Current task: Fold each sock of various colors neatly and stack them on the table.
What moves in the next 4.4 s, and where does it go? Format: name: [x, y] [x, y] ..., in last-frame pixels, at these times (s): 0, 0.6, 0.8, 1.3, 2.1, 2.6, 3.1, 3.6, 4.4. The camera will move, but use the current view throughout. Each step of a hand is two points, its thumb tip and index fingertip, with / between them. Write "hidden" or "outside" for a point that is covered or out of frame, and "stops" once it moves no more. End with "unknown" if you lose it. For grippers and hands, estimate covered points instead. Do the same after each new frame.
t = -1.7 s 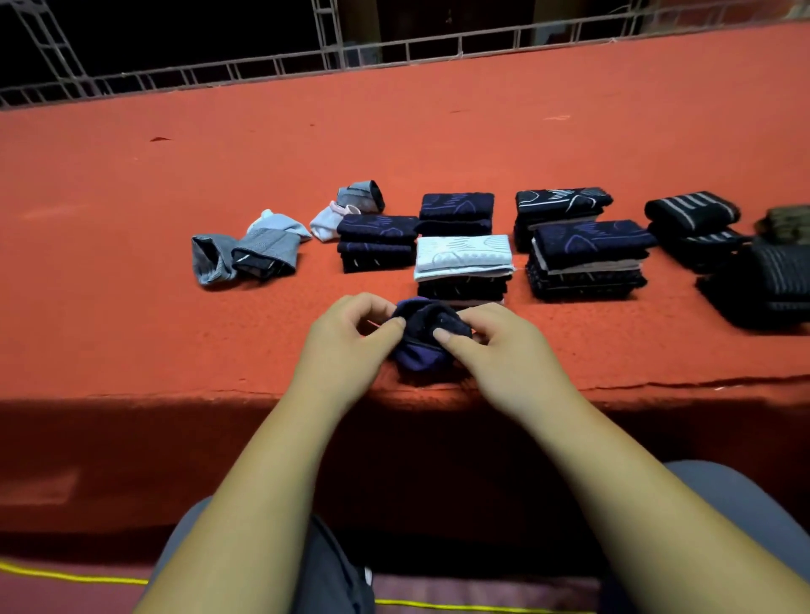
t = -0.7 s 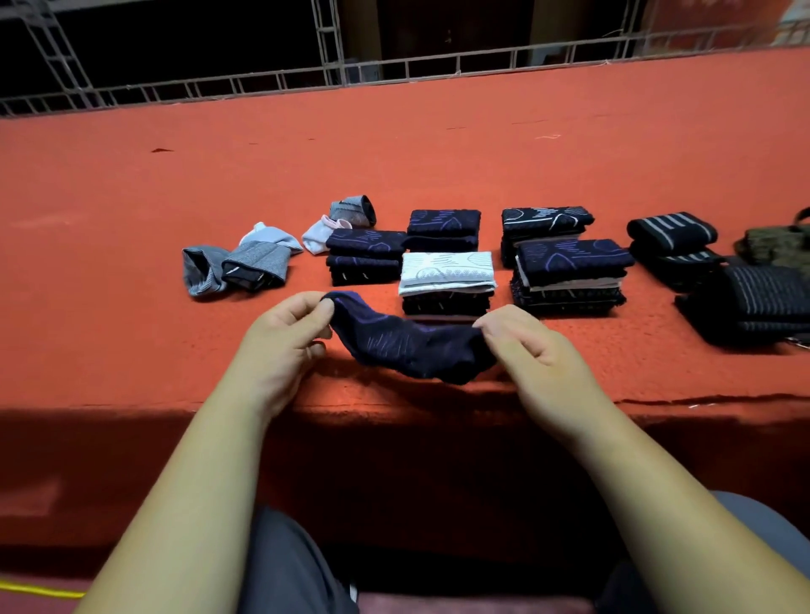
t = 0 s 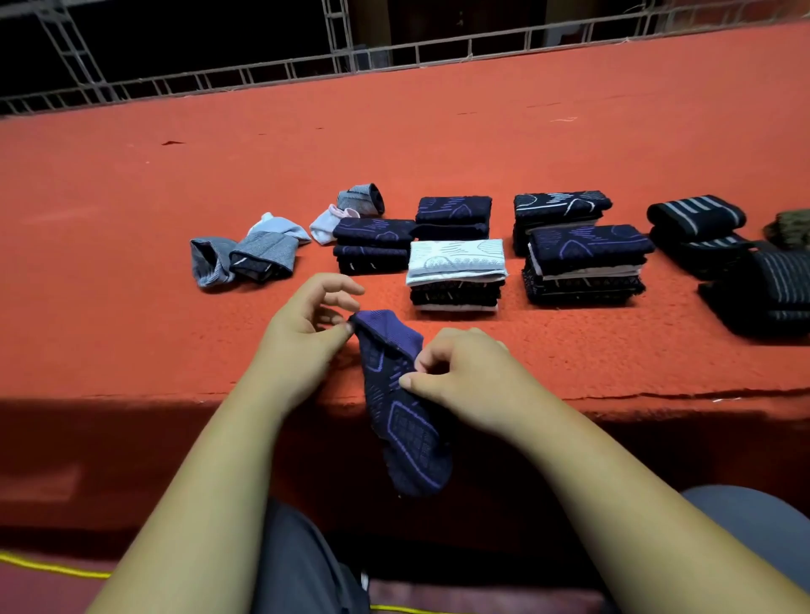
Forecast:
navy sock with purple pattern: [395, 395] [398, 381] [386, 372] [377, 377] [385, 385] [401, 398] [397, 409] [401, 396] [426, 407]
left hand: [356, 330]/[362, 295] [338, 289]/[346, 302] [339, 285]/[354, 299] [330, 278]/[347, 294] [351, 284]/[364, 296] [398, 339]/[404, 319] [384, 309]/[394, 321] [375, 301]/[383, 321] [374, 304]/[385, 315]
right hand: [400, 377]/[425, 381] [421, 380]/[439, 376] [414, 362]/[436, 384] [405, 401]/[431, 397] [405, 356]/[405, 363] [425, 371]/[429, 368] [417, 370]/[419, 338] [442, 345]/[438, 347] [438, 345]/[450, 350]

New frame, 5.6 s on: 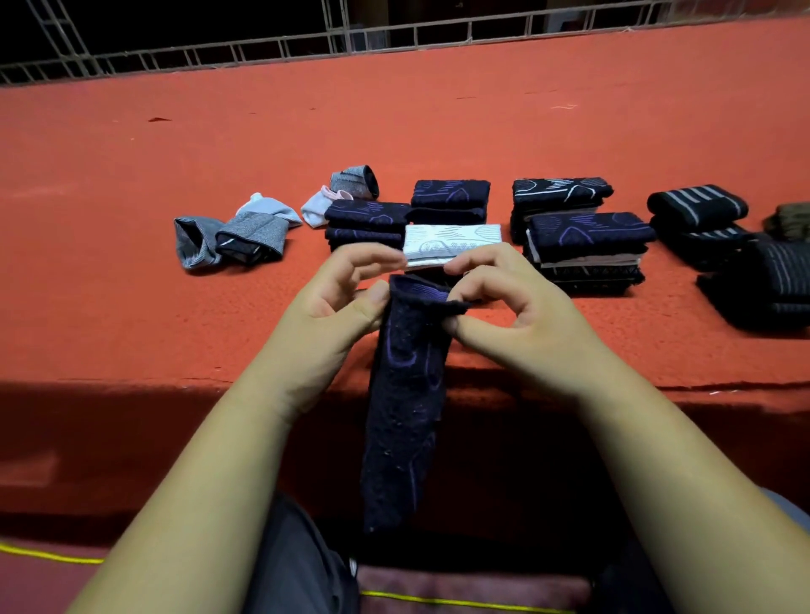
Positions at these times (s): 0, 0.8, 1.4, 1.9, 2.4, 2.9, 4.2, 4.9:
navy sock with purple pattern: [408, 392] [410, 346] [430, 359] [434, 357] [435, 374] [425, 353] [440, 342] [426, 321]
left hand: [388, 284]/[400, 268] [384, 290]/[405, 289] [398, 330]/[404, 315] [391, 328]/[405, 312] [381, 318]/[387, 312] [399, 327]/[395, 286] [404, 338]/[408, 314] [389, 326]/[385, 316]
right hand: [451, 326]/[455, 319] [446, 277]/[479, 257] [459, 311]/[459, 326] [483, 318]/[462, 303] [476, 320]/[476, 335] [453, 346]/[441, 322] [486, 330]/[464, 312] [457, 314]/[452, 302]

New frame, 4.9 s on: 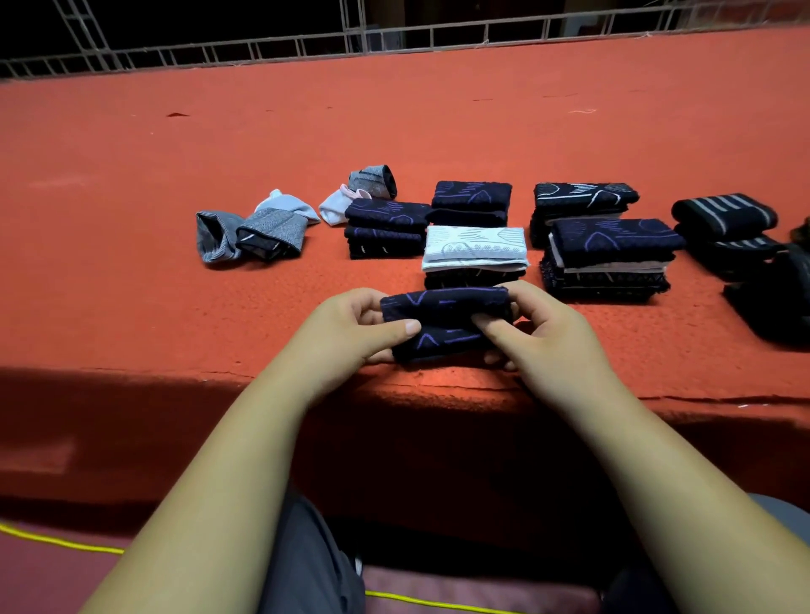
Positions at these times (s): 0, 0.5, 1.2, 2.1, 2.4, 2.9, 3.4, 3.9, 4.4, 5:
navy sock with purple pattern: [445, 323] [419, 286] [368, 170] [375, 205] [361, 205] [381, 201] stops
black sock with white pattern and grey lining: [271, 234] [271, 234] [271, 234] [271, 234] [271, 235] [294, 252] [324, 292] [380, 317] [433, 401] [474, 418]
left hand: [411, 327]/[406, 317] [378, 283]/[376, 275] [305, 230]/[309, 223] [296, 245]/[301, 243] [269, 250]/[267, 235] [260, 239]/[258, 232] [269, 295]/[270, 287] [251, 314]/[254, 291] [385, 359]/[388, 369] [464, 373]/[474, 361]
right hand: [480, 317]/[476, 305] [457, 290]/[452, 272] [390, 156]/[384, 153] [397, 192]/[385, 191] [374, 211]/[368, 217] [304, 269]/[320, 262] [353, 296]/[346, 284] [511, 329]/[501, 338] [542, 370]/[505, 351] [545, 355]/[538, 375]

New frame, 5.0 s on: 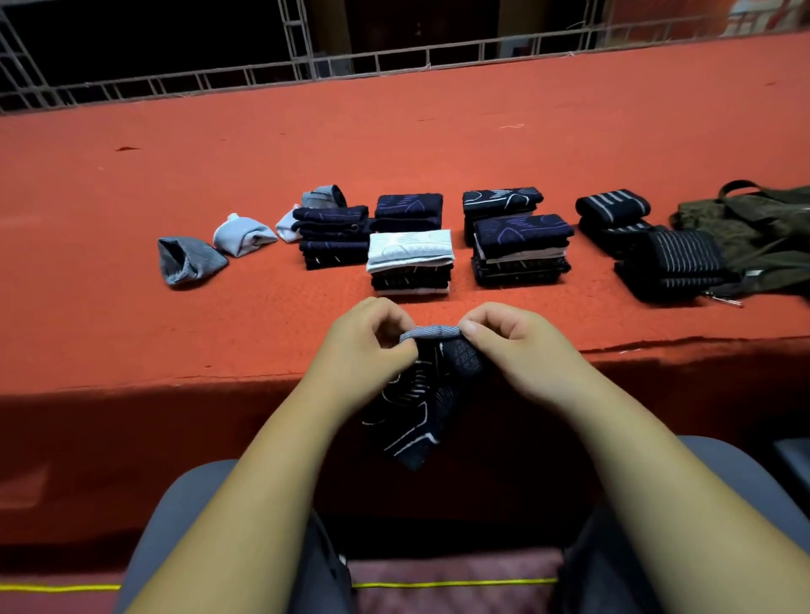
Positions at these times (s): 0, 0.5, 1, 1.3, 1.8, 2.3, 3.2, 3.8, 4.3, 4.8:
black sock with white pattern and grey lining: [421, 390] [454, 424] [424, 421] [419, 411] [430, 363] [437, 351] [440, 351] [449, 365] [437, 358] [439, 345]
left hand: [405, 348]/[410, 336] [434, 360]/[433, 340] [430, 343]/[429, 348] [425, 328]/[427, 322] [412, 316]/[412, 299] [408, 325]/[412, 308] [402, 332]/[405, 317] [408, 314]/[411, 313] [413, 330]/[409, 301] [402, 308]/[406, 300]
right hand: [465, 325]/[461, 342] [479, 307]/[491, 345] [457, 351]/[466, 352] [459, 345]/[463, 345] [458, 335]/[453, 318] [464, 335]/[458, 329] [478, 327]/[467, 312] [507, 335]/[476, 331] [467, 345]/[478, 279] [465, 330]/[462, 340]

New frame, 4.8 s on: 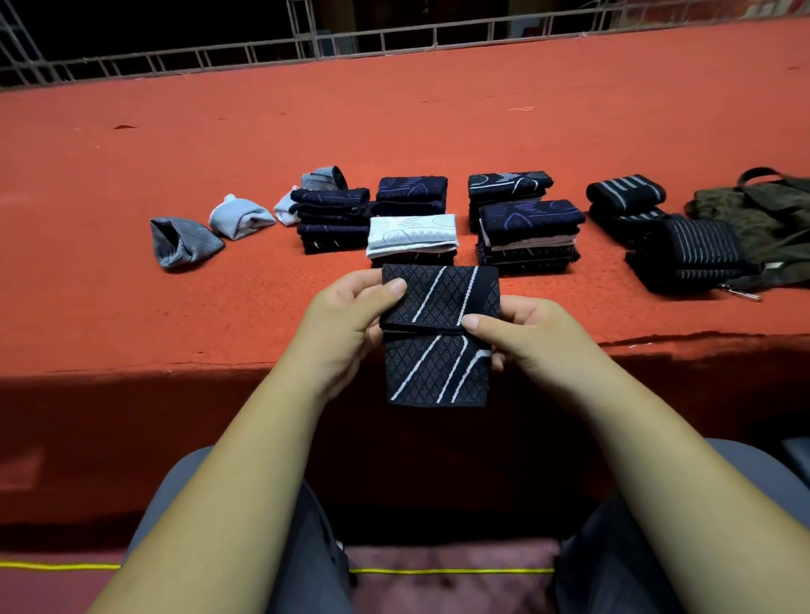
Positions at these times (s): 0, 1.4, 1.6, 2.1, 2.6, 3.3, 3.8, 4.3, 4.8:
black sock with white pattern and grey lining: [439, 334] [434, 314] [431, 305] [438, 296] [423, 296] [348, 284] [309, 270] [320, 267] [320, 269]
left hand: [401, 295]/[405, 287] [394, 311]/[410, 301] [392, 303]/[402, 290] [410, 315]/[400, 267] [382, 308]/[385, 285] [315, 304]/[323, 266] [274, 294]/[273, 284] [293, 291]/[299, 272] [297, 294]/[301, 271]
right hand: [467, 320]/[464, 329] [494, 305]/[460, 277] [472, 317]/[474, 259] [475, 311]/[481, 301] [469, 315]/[461, 300] [399, 309]/[378, 285] [349, 302]/[333, 272] [346, 298]/[335, 265] [339, 301]/[330, 268]

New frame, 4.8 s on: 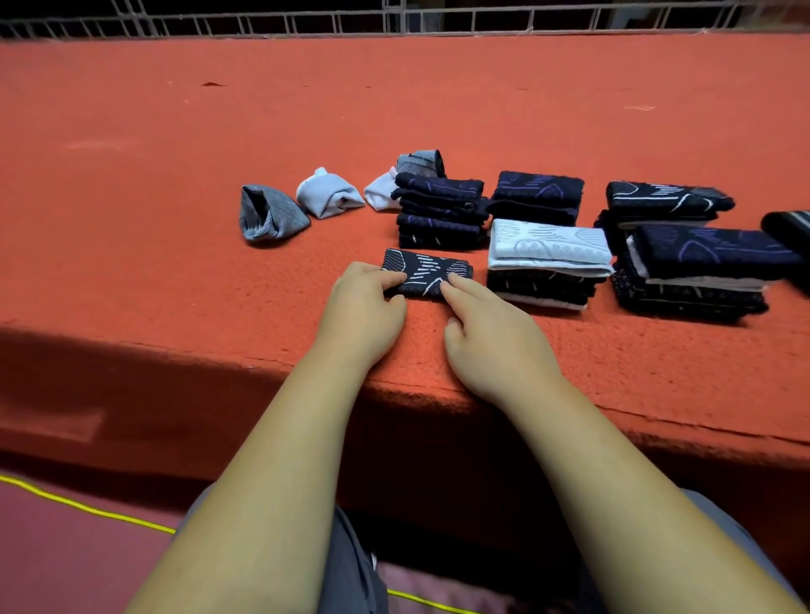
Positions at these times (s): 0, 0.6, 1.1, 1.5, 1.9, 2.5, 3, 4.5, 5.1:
black sock with white pattern and grey lining: [271, 214] [271, 214] [271, 214] [267, 215] [258, 223] [468, 295] [579, 333] [563, 295] [568, 345]
left hand: [395, 298]/[400, 272] [324, 269]/[341, 264] [226, 266]/[241, 260] [221, 267]/[235, 262] [227, 283]/[233, 245] [439, 292]/[441, 291] [553, 300]/[556, 318] [479, 251]/[495, 260] [607, 338]/[614, 294]
right hand: [451, 319]/[441, 275] [435, 308]/[410, 303] [286, 253]/[286, 247] [282, 249]/[263, 220] [274, 239]/[267, 229] [534, 283]/[524, 278] [641, 349]/[675, 327] [702, 327]/[694, 318] [609, 359]/[603, 344]

